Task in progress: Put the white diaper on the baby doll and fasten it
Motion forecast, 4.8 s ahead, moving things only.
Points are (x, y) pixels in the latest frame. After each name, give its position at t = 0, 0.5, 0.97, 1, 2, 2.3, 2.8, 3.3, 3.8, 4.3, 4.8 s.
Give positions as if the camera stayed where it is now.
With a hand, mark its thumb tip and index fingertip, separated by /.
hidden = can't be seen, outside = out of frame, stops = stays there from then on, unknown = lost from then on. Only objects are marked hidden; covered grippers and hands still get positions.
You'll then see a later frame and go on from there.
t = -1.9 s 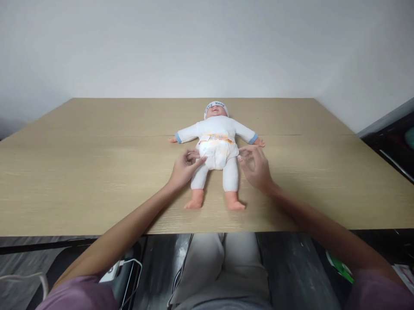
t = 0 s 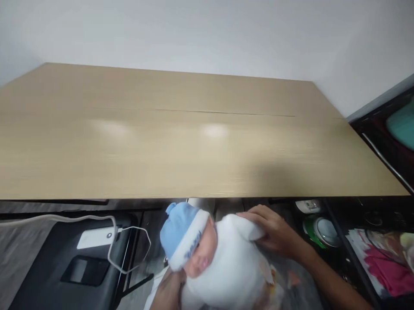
baby doll in white outfit: (243, 271) (222, 270) (228, 266) (229, 266) (225, 250) (224, 254) (214, 280) (213, 268) (214, 270) (210, 285) outside
white diaper with orange print: (275, 286) (244, 284) (249, 279) (249, 279) (253, 267) (256, 266) (252, 253) (247, 240) (242, 225) (230, 234) (230, 234)
right hand: (255, 231)/(237, 216) (237, 245)/(233, 236) (242, 241)/(241, 246) (244, 237)/(241, 241) (258, 279)/(266, 291) (252, 278)/(254, 266) unknown

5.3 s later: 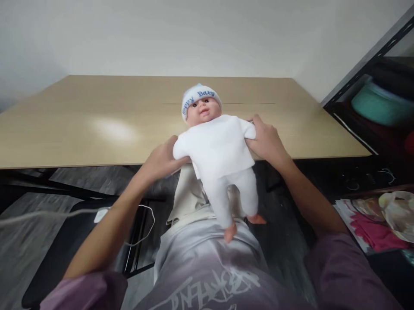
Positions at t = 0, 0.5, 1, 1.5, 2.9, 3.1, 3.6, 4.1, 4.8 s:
baby doll in white outfit: (221, 161) (217, 147) (208, 122) (206, 103) (207, 94) stops
white diaper with orange print: (232, 198) (232, 198) (232, 198) hidden (226, 192) (228, 195) (229, 194) (219, 174) (212, 169)
left hand: (192, 158)/(184, 147) (190, 142)/(179, 141) (185, 118)/(175, 118) (185, 101)/(178, 96) unknown
right hand: (244, 136)/(245, 125) (240, 138)/(244, 135) (228, 115)/(231, 113) (225, 101)/(228, 97) (236, 185)/(237, 183) (236, 183)/(238, 189) (232, 196)/(232, 195) (220, 183)/(221, 178) (210, 163)/(206, 151)

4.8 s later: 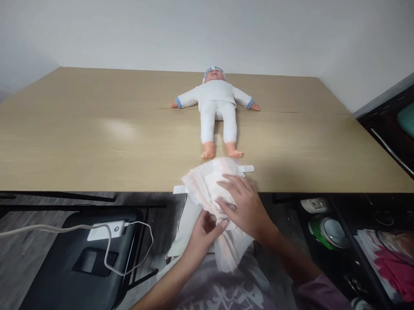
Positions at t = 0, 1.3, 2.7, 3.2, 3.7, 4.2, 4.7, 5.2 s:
baby doll in white outfit: (217, 101) (217, 101) (224, 80) (217, 75) (212, 93) (212, 98) (210, 95) (213, 100)
white diaper with orange print: (221, 207) (221, 184) (219, 163) (215, 135) (212, 133) (212, 133) (212, 133) (211, 129)
left hand: (227, 221)/(221, 206) (192, 177)/(197, 171) (230, 94)/(233, 76) (225, 85)/(226, 69) (222, 121)/(229, 106) (192, 142)/(198, 133) (188, 138)/(202, 133) (200, 138)/(199, 136)
right hand: (220, 200)/(215, 184) (220, 185)/(209, 164) (208, 135)/(204, 125) (207, 108)/(208, 105) (227, 120)/(226, 96) (238, 133)/(227, 136) (237, 137)/(226, 135) (229, 137)/(222, 134)

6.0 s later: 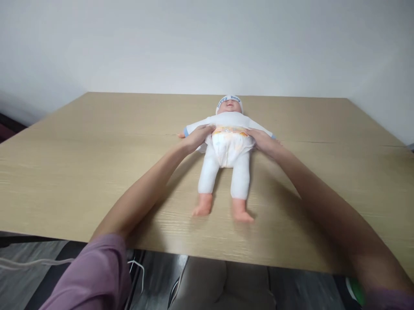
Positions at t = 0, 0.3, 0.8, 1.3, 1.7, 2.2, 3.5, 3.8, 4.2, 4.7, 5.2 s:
right hand: (241, 126)/(239, 132) (255, 139)/(254, 146) (256, 152)/(256, 152) (252, 150)/(255, 151) (250, 153)/(254, 151) (248, 151)/(253, 146) (265, 142)/(272, 141) (262, 146)/(268, 145) (260, 146)/(267, 146) (264, 144)/(272, 141) (236, 133)/(246, 130)

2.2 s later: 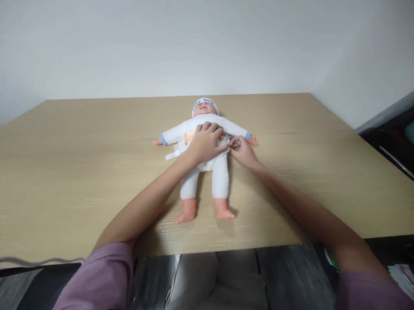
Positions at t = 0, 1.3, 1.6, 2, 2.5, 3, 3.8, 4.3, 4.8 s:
left hand: (229, 144)/(225, 138) (230, 145)/(225, 137) (230, 146)/(226, 135) (230, 146)/(228, 133) (228, 147)/(224, 136) (227, 147)/(222, 128) (182, 146)/(184, 139) (177, 154)/(171, 156) unknown
right hand: (227, 148)/(232, 143) (241, 138)/(248, 137) (239, 142)/(245, 141) (237, 142)/(244, 142) (239, 140)/(247, 137) (212, 133)/(222, 129) (225, 149)/(219, 137) (210, 146)/(204, 136) (187, 144)/(189, 137)

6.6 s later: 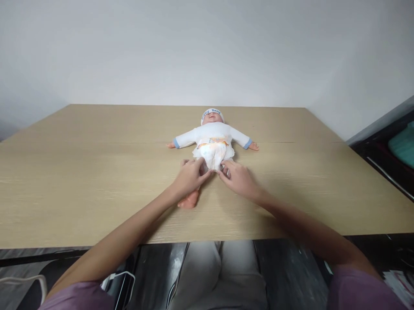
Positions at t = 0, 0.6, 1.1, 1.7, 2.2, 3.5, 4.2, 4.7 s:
baby doll in white outfit: (213, 141) (213, 141) (213, 141) (213, 141) (213, 141) (214, 146) outside outside
white diaper with orange print: (213, 155) (215, 155) (215, 155) (215, 158) (215, 157) (216, 159) outside outside
left hand: (213, 170)/(203, 173) (210, 168)/(209, 171) (211, 169)/(207, 169) (211, 169)/(205, 163) (210, 163)/(210, 160) (195, 142)/(191, 138) outside outside
right hand: (220, 171)/(220, 170) (218, 178)/(216, 169) (216, 175)/(221, 169) (222, 169)/(226, 166) (224, 162)/(227, 165) (236, 138)/(236, 134) (270, 283)/(252, 267) outside/(242, 298)

